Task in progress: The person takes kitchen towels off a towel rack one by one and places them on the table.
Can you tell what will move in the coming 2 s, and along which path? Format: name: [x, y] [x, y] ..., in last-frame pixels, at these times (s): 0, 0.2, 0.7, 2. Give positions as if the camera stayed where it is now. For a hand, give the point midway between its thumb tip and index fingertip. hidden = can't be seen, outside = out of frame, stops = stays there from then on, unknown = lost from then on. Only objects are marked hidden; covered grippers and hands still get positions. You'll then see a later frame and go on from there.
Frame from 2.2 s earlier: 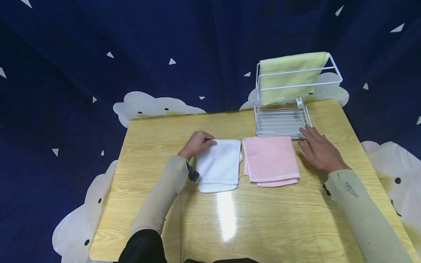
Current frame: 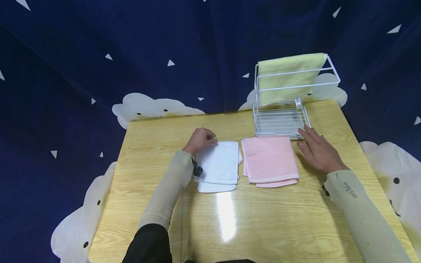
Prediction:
left hand: [218, 139] [220, 133] [230, 111] [264, 65]

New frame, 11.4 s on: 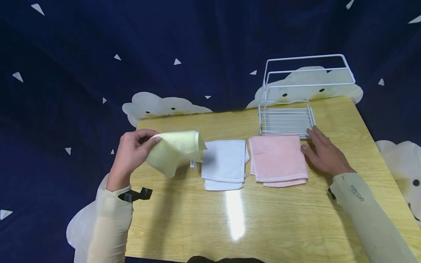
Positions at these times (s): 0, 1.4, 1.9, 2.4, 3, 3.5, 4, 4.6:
yellow towel: [176, 150] [174, 182] [175, 175] [176, 169] [179, 166] stops
left hand: [161, 137] [169, 168] [170, 159] [173, 150] [178, 146] stops

